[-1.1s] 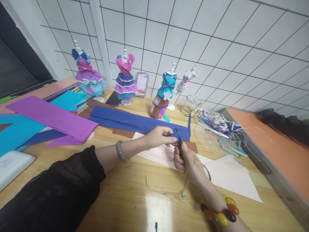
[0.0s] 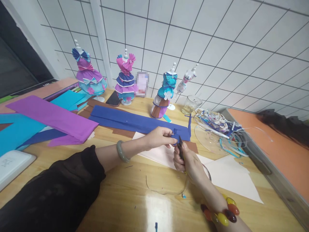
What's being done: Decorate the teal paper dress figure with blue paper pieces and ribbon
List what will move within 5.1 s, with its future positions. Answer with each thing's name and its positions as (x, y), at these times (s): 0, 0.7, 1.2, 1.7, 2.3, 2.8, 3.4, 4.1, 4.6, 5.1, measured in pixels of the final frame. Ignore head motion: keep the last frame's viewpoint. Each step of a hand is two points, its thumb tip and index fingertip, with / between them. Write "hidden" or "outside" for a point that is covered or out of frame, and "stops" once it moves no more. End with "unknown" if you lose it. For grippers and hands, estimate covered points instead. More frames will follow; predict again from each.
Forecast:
left hand: (181, 142)/(178, 142) (180, 141)/(178, 141) (180, 140)/(176, 142) (179, 139)/(175, 140) (179, 137)/(175, 138) (177, 137)/(175, 133) (177, 135)/(177, 130) (177, 135)/(177, 130) (177, 130)/(176, 129) (177, 138)/(177, 129)

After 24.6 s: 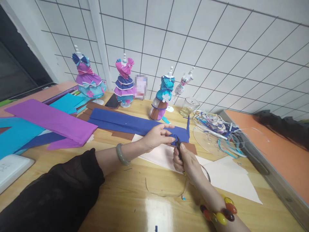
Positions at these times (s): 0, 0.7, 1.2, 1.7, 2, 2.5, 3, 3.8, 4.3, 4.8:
small black thread snips: (179, 148) (178, 148) (177, 150) (176, 151) (175, 150) (174, 151) (174, 151) (175, 150) (187, 143) (188, 146)
small dark blue paper piece: (174, 140) (172, 140) (171, 141) (170, 141) (170, 141) (169, 142) (168, 142) (169, 142) (168, 136) (172, 146)
left hand: (178, 140)/(175, 129) (175, 141)/(175, 128) (174, 143)/(175, 130) (173, 144)/(174, 132) (173, 144)/(174, 133) (172, 145)/(174, 133) (172, 145)/(174, 133) (172, 143)/(173, 132) (169, 138)/(171, 128) (174, 147)/(176, 137)
right hand: (181, 144)/(177, 156) (180, 145)/(177, 157) (178, 146)/(177, 159) (176, 147)/(178, 161) (175, 147)/(177, 161) (175, 148)/(177, 161) (176, 148)/(177, 161) (176, 147)/(178, 160) (185, 145)/(183, 152) (178, 150)/(178, 149)

